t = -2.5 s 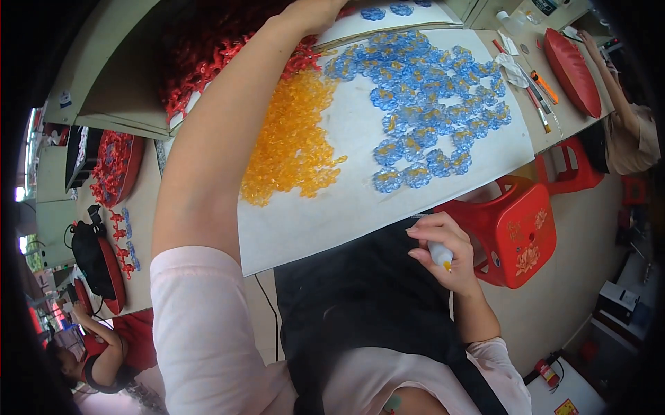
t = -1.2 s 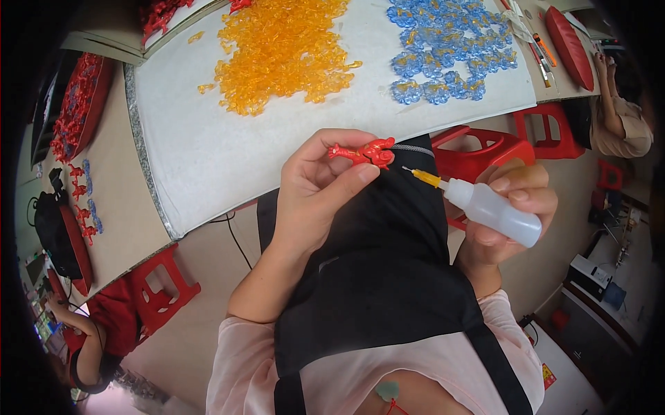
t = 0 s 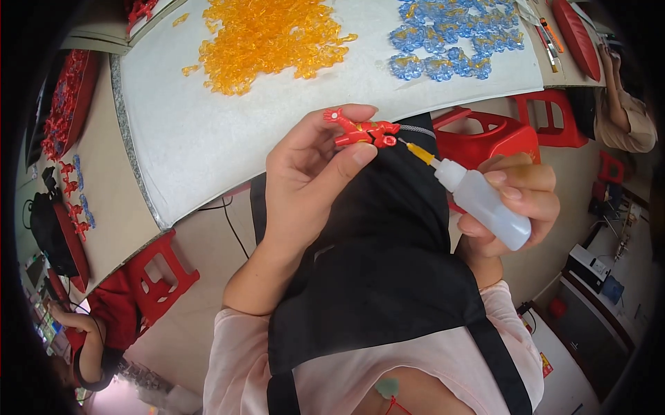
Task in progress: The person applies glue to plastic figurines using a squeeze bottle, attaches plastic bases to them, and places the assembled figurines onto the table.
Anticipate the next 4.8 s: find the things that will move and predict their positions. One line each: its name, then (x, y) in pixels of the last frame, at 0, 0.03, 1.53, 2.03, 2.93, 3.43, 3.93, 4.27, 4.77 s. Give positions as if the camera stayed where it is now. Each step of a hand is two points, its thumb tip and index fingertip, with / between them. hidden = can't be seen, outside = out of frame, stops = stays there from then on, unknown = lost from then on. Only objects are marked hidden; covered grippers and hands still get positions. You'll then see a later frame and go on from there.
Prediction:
white squeeze glue bottle with yellow nozzle: (484, 204) (486, 205) outside outside (506, 113) (495, 145) (492, 148) (493, 160) (489, 172)
red plastic horse figurine: (363, 132) (363, 132) (295, 118) (294, 123) (365, 125) (391, 148) (392, 152) (394, 153) (395, 159)
blue translucent plastic base: hidden hidden hidden hidden (456, 134) (443, 174) (438, 178) (438, 181) (434, 190)
left hand: (368, 148)/(363, 109) (367, 148)/(363, 110) (296, 133)/(295, 100) (299, 139)/(299, 103) (359, 137)/(367, 102) (393, 166)/(405, 130) (394, 167)/(405, 134) (398, 169)/(408, 139) (400, 164)/(411, 149)
right hand: (436, 226)/(498, 191) (438, 228)/(500, 191) outside outside (459, 141)/(465, 110) (443, 179)/(454, 154) (440, 180)/(447, 158) (439, 187)/(439, 163) (438, 195)/(436, 174)

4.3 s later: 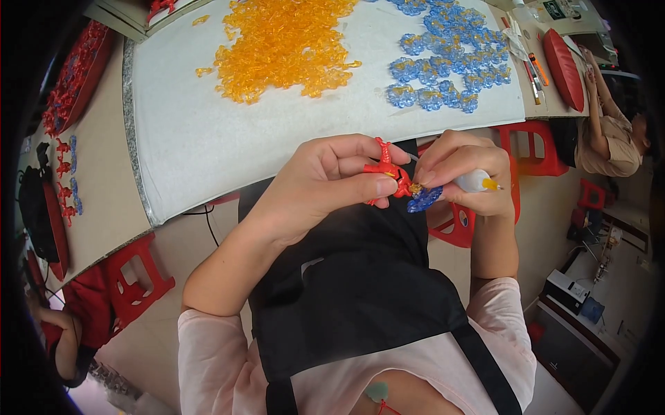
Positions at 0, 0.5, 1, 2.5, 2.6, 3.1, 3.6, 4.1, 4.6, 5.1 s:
white squeeze glue bottle with yellow nozzle: (474, 182) (470, 191) (466, 183) (459, 178) (458, 177) (432, 178) (418, 170) (421, 169) (456, 175) (451, 171)
red plastic horse figurine: (388, 172) (387, 177) (391, 162) (393, 150) (392, 148) (343, 149) (72, 145) stops
blue translucent plastic base: (424, 199) (420, 207) (420, 194) (418, 180) (417, 179) (382, 160) (85, 139) stops
left hand: (390, 185)/(400, 161) (393, 181)/(402, 169) (400, 181)/(407, 154) (402, 173)/(407, 152) (400, 173)/(407, 152) (342, 168)/(343, 137) (79, 147)/(70, 137) (130, 55)/(127, 34) outside outside
right hand: (424, 204)/(427, 183) (424, 211)/(424, 192) (422, 193)/(419, 178) (422, 180)/(416, 164) (421, 180)/(416, 163) (393, 171)/(388, 156) (385, 172)/(386, 156) (385, 173)/(384, 153) (422, 173)/(429, 154) (436, 183)/(451, 149)

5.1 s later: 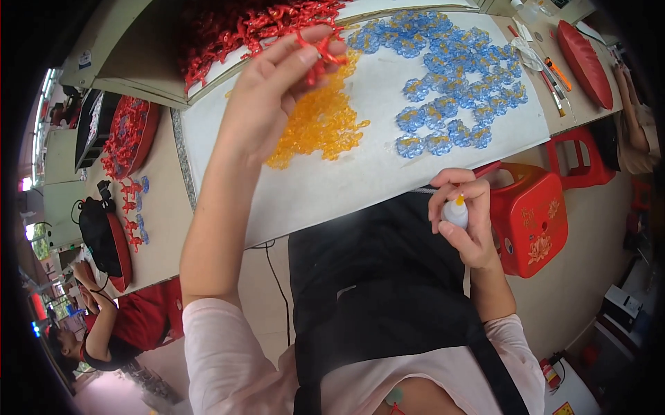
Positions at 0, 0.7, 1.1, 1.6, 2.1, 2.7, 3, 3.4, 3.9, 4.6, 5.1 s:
white squeeze glue bottle with yellow nozzle: (455, 213) (468, 211) (487, 213) (456, 246) (450, 243) (457, 245) (453, 241) (493, 164) (424, 19) (439, 195) (444, 209)
red plastic horse figurine: (319, 54) (358, 182) (370, 188) (372, 189) (372, 191) (375, 193) (378, 192) (337, 176) (329, 179) (363, 193) (367, 205)
blue translucent plastic base: hidden hidden hidden hidden hidden hidden hidden hidden hidden (405, 192) (403, 209)
left hand: (313, 50)/(321, 30) (353, 189)/(367, 164) (371, 199)/(377, 175) (369, 201)/(369, 178) (373, 204)/(371, 182) (367, 199)/(376, 181) (368, 193)/(379, 177) (329, 182)/(340, 164) (322, 186)/(329, 170) (348, 198)/(363, 178) (353, 207)/(369, 191)
right hand: (442, 226)/(452, 192) (461, 231)/(478, 191) (478, 236)/(501, 193) (423, 266)/(464, 231) (418, 260)/(457, 229) (426, 263)/(469, 232) (422, 256)/(463, 228) (469, 169)/(494, 143) (430, 26)/(420, 13) (409, 198)/(406, 181) (404, 219)/(411, 196)

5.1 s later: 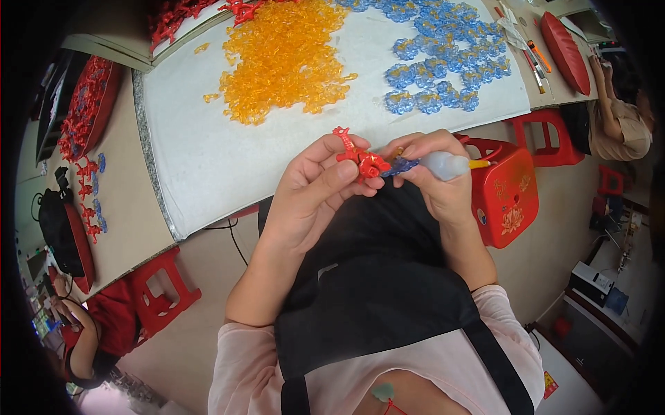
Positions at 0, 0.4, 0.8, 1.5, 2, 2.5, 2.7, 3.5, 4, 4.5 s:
white squeeze glue bottle with yellow nozzle: (446, 165) (460, 177) (459, 192) (457, 194) (455, 191) (454, 192) (456, 195) (455, 203) (448, 201) (454, 192)
red plastic horse figurine: (363, 159) (372, 167) (376, 169) (375, 169) (377, 168) (380, 165) (382, 165) (387, 166) (389, 165) (391, 161)
blue translucent plastic base: (400, 166) (410, 178) (406, 189) (406, 190) (404, 187) (405, 187) (407, 190) (407, 195) (406, 190) (412, 187)
left hand: (348, 161)/(364, 144) (361, 163)/(374, 157) (368, 165)/(379, 164) (370, 166)/(378, 164) (371, 163)/(379, 164) (376, 160)/(384, 161) (380, 162)/(388, 162) (389, 168)/(393, 166) (392, 161)/(397, 168) (395, 171)/(399, 164)
right hand: (401, 177)/(409, 151) (417, 181)/(416, 165) (413, 190)/(410, 174) (411, 192)/(404, 176) (411, 189)/(406, 170) (416, 187)/(406, 169) (416, 190)/(406, 172) (419, 193)/(412, 179) (422, 193)/(411, 174) (421, 188)/(417, 170)

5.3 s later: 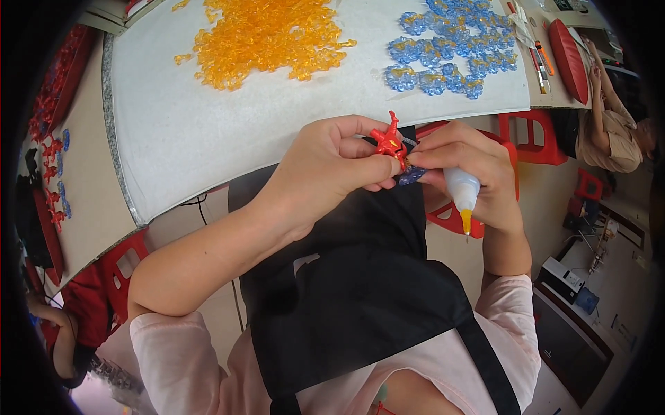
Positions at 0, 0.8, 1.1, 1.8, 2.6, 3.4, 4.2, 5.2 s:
white squeeze glue bottle with yellow nozzle: (462, 188) (461, 189) (462, 189) (463, 187) (476, 170) (467, 169) (449, 174) hidden
red plastic horse figurine: (390, 142) (387, 141) (390, 143) (392, 140) (402, 131) (400, 117) (388, 116) (58, 164)
blue translucent plastic base: (410, 175) (410, 175) (412, 175) (413, 171) (423, 164) (421, 151) (404, 149) (70, 153)
left hand: (397, 165)/(397, 143) (397, 167)/(396, 141) (403, 166)/(400, 142) (402, 163)/(401, 141) (410, 153)/(409, 136) (408, 145)/(407, 114) (391, 143)/(393, 115) (65, 167)/(53, 163)

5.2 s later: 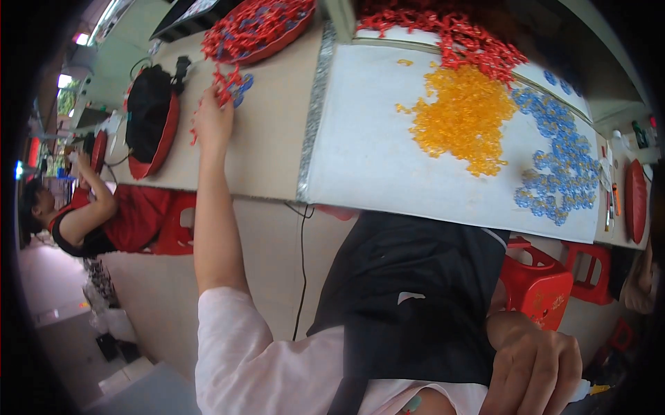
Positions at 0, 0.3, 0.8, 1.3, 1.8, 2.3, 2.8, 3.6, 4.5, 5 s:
white squeeze glue bottle with yellow nozzle: (580, 390) (589, 383) (564, 281) (551, 275) (546, 284) (539, 278) (527, 274) (517, 274) (520, 302) (516, 298)
bunch of red plastic figurines: hidden hidden hidden outside (410, 3) (399, 140) (400, 151) stops
red plastic horse figurine: hidden hidden hidden hidden hidden hidden hidden (459, 215) (475, 235) (475, 237)
left hand: (227, 103)/(215, 90) (330, 57)/(331, 31) (461, 43)/(456, 16) (459, 24)/outside (448, 5)/outside (415, 160)/(435, 150) (360, 148)/(365, 122) (453, 221)/(461, 187) (473, 242)/(478, 228) (474, 246)/(479, 230)
right hand: outside (557, 403)/(554, 411) (554, 298)/(558, 279) (539, 285)/(541, 271) (533, 291)/(536, 278) (527, 285)/(530, 271) (522, 283)/(527, 252) (509, 286)/(525, 243) (490, 309)/(532, 296) (489, 305)/(526, 292)

